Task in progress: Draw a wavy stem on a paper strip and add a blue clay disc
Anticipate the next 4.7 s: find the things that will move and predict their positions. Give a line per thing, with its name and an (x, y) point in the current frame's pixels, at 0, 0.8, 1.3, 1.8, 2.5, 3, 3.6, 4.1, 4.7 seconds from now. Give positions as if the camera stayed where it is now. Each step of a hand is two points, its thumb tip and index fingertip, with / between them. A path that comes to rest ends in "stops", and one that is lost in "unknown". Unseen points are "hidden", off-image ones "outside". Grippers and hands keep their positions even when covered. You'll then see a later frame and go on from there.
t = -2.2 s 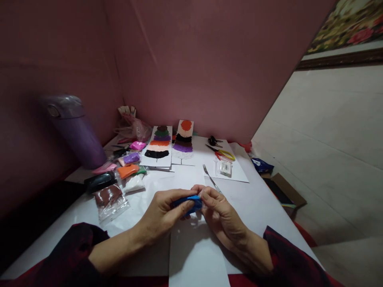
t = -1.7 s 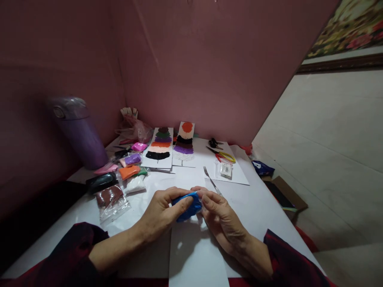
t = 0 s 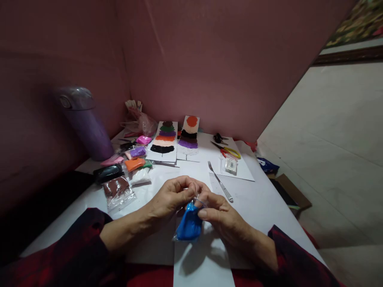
clear bag of blue clay: (189, 222) (188, 221) (188, 224) (189, 224) (188, 226) (186, 224) (191, 226) (192, 193) (191, 195)
left hand: (202, 189)/(196, 196) (199, 189)/(193, 195) (199, 189)/(193, 194) (199, 189)/(193, 195) (201, 192)/(194, 198) (199, 192)/(194, 197) (201, 190)/(194, 196) (202, 191)/(198, 188) (197, 185)/(196, 189)
right hand: (199, 215)/(197, 211) (202, 219)/(201, 209) (201, 224)/(199, 209) (203, 217)/(200, 203) (202, 222)/(198, 207) (202, 222)/(194, 207) (198, 217)/(195, 208) (203, 192)/(199, 187) (202, 198)/(201, 190)

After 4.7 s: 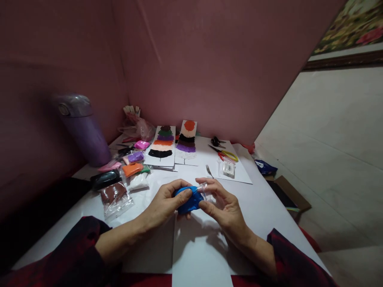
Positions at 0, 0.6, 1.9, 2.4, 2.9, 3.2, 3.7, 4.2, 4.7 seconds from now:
right hand: (200, 202)/(199, 194) (199, 204)/(196, 193) (195, 210)/(199, 205) (201, 202)/(200, 194) (202, 204)/(200, 193) (199, 208)/(198, 199) (199, 209)/(195, 195) (202, 204)/(198, 194) (202, 205)/(198, 196)

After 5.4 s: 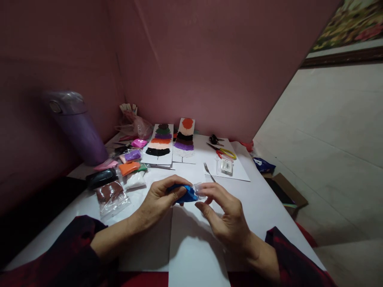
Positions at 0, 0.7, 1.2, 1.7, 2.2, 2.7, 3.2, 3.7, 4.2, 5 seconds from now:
left hand: (189, 188)/(191, 188) (188, 190)/(192, 190) (190, 189)/(192, 189) (191, 188)/(192, 189) (194, 194)/(191, 187) stops
right hand: (201, 202)/(197, 195) (202, 200)/(198, 196) (200, 203)/(196, 194) (198, 204)/(195, 198) (198, 202)/(195, 194) (197, 203)/(193, 197) (197, 204)/(194, 195) (210, 187)/(205, 191) (206, 196)/(198, 198) (206, 197)/(198, 199)

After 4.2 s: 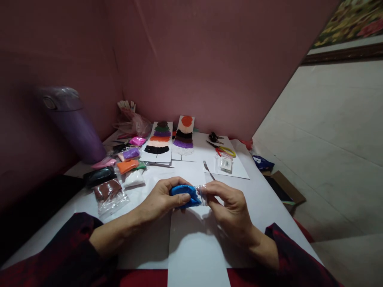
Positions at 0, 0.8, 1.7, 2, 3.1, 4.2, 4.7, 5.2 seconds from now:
right hand: (205, 194)/(198, 196) (205, 194)/(197, 196) (206, 197)/(194, 201) (205, 197)/(197, 201) (197, 203)/(195, 208) (194, 203)/(199, 208) (194, 203)/(198, 209) (193, 205)/(197, 211)

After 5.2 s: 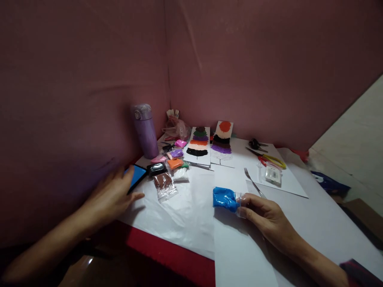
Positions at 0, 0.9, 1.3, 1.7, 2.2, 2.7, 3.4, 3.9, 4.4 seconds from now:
clear bag of blue clay: (226, 199) (230, 191) (232, 196) (234, 196) (233, 194) (232, 196) (237, 196) stops
left hand: (140, 188)/(137, 169) (247, 194)/(240, 191) (244, 191)/(237, 191) (249, 192)/(239, 191) (245, 202)/(240, 189) (242, 203)/(237, 192) (245, 198)/(243, 190) (241, 197)/(240, 191) (245, 194)/(241, 188)
right hand: (238, 207)/(242, 214) (244, 201)/(238, 200) (242, 205)/(236, 200) (241, 205)/(240, 203) (246, 203)/(239, 197) (245, 208)/(239, 203) (250, 201)/(251, 200) (246, 204)/(242, 201) (249, 195)/(249, 197)

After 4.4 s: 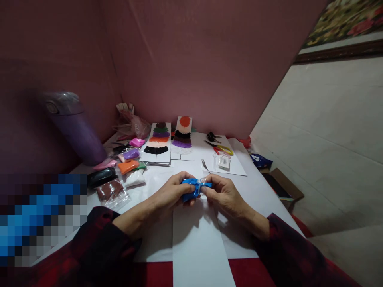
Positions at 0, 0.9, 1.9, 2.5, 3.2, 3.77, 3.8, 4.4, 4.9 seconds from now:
left hand: (197, 187)/(195, 181) (199, 188)/(197, 187) (196, 191)/(195, 187) (196, 194)/(197, 191) (194, 187)/(193, 185) (194, 189)/(194, 186) (194, 188)/(194, 186) (193, 190)/(194, 186) (192, 189)/(192, 184)
right hand: (201, 187)/(202, 188) (201, 189)/(202, 191) (200, 188)/(202, 190) (197, 192)/(197, 195) (203, 195)/(198, 196) (202, 187)/(201, 187) (202, 187)/(201, 186) (202, 191)/(203, 192) (199, 190)/(199, 187)

